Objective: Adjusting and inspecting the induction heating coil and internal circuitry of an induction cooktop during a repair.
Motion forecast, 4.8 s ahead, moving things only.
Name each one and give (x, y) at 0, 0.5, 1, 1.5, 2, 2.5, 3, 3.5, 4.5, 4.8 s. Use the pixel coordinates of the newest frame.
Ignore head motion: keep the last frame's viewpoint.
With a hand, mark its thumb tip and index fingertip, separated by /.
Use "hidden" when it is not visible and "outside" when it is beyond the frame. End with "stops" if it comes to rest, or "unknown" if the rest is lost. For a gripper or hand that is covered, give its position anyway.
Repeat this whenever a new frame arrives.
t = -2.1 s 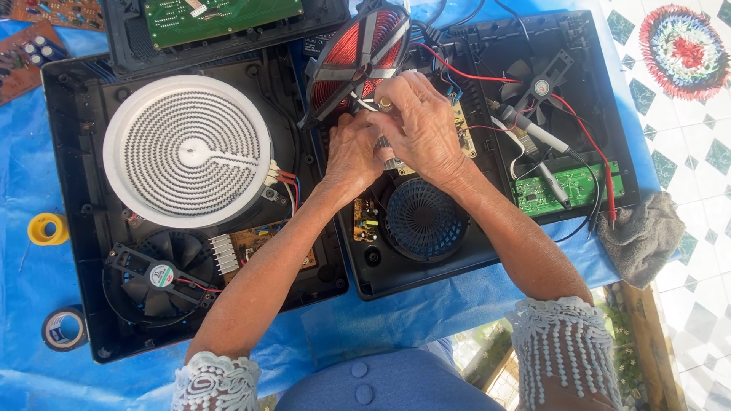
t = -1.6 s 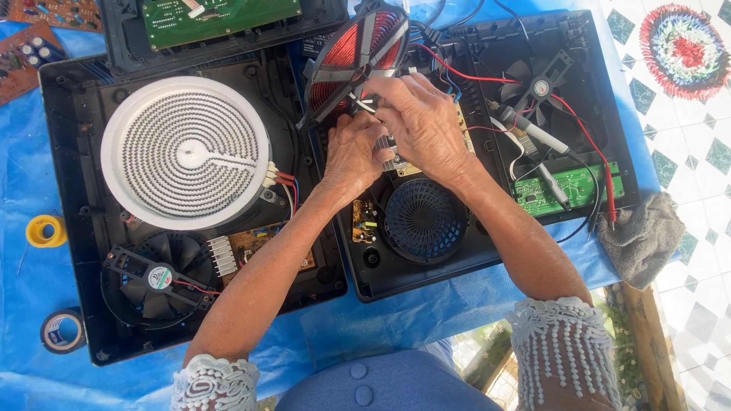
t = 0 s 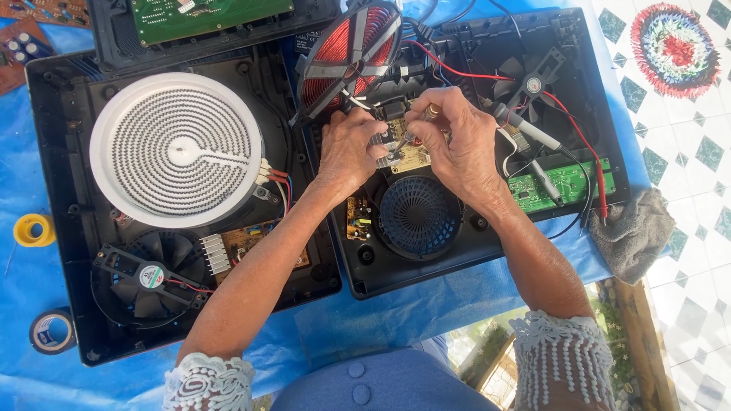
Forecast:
slim screwdriver with gold cap: (419, 124) (416, 127) hidden hidden hidden hidden (411, 108) (393, 125) (405, 125) (399, 132)
left hand: (386, 150)/(385, 133) (386, 149)/(384, 133) (386, 150)/(384, 133) (385, 148)/(384, 135) (385, 149)/(386, 134) (384, 150)/(386, 135) (414, 144)/(399, 131) (410, 144)/(408, 142) stops
right hand: (411, 120)/(419, 106) (407, 121)/(414, 110) (388, 122)/(398, 112) (383, 116)/(390, 103) (389, 115)/(389, 120) (398, 128)/(389, 119) (394, 104)/(425, 103) (385, 132)/(389, 127) (382, 133)/(408, 123) (383, 140)/(375, 130)

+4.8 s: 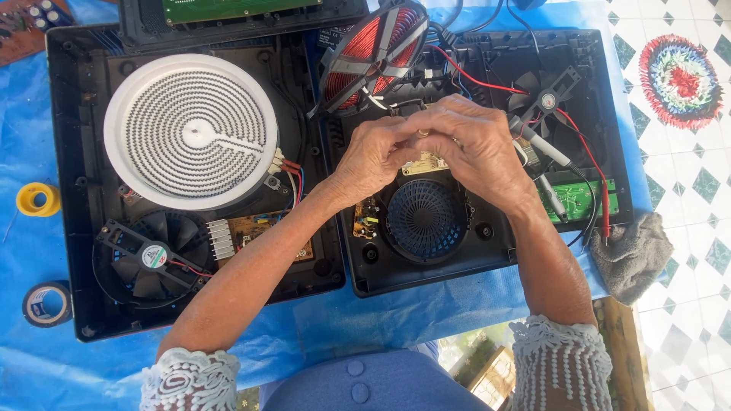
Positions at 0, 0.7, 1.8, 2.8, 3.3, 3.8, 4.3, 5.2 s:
copper induction coil in black frame: (372, 59) (372, 59) (372, 59) (372, 59) (372, 59) (372, 59) (372, 59) (408, 68)
slim screwdriver with gold cap: (421, 134) (420, 130) (400, 127) (425, 131) (420, 134) (444, 141) (616, 195) (562, 158)
left hand: (424, 149)/(420, 144) (417, 149)/(416, 151) (413, 149)/(413, 155) (396, 162)/(393, 139) (398, 162)/(392, 136) (396, 165)/(394, 135) (405, 147)/(405, 128) (380, 90)/(379, 81)
right hand: (405, 139)/(398, 129) (400, 142)/(401, 121) (392, 132)/(392, 116) (420, 133)/(419, 117) (412, 141)/(413, 122) (464, 138)/(459, 129) (670, 184)/(651, 153) (574, 160)/(547, 151)

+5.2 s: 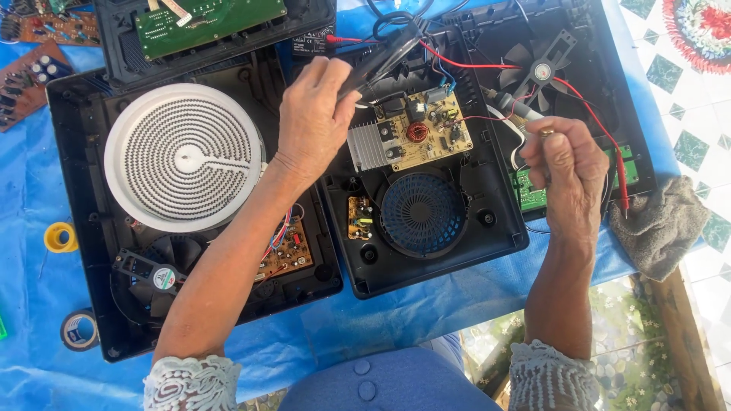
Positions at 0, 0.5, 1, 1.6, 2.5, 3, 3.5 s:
copper induction coil in black frame: (377, 63) (393, 80) (391, 89) (390, 110) (385, 115) stops
slim screwdriver with gold cap: (544, 135) (518, 127) hidden hidden hidden hidden hidden
left hand: (351, 90)/(345, 82) (369, 104)/(362, 105) (367, 119)/(364, 124) (380, 133)/(379, 135) (387, 141)/(381, 146) stops
right hand: (554, 136)/(529, 129) (510, 126)/(502, 118) (420, 142)/(428, 108) (439, 140)/(453, 149) (426, 148)/(442, 151) (424, 150)/(438, 150) (425, 152)/(433, 146)

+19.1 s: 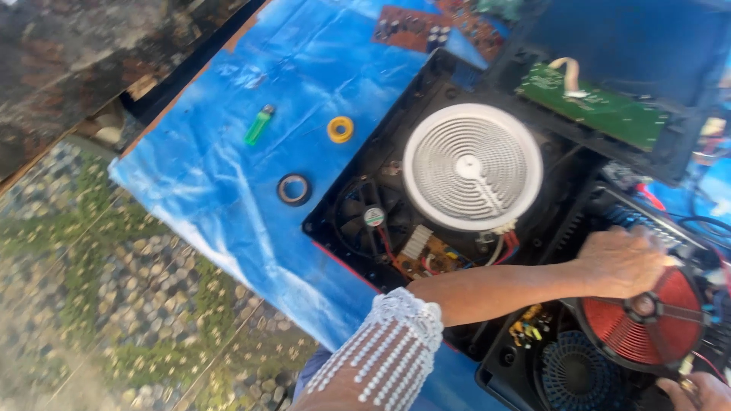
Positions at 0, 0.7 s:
left hand: (669, 260)/(652, 250) (677, 282)/(644, 257)

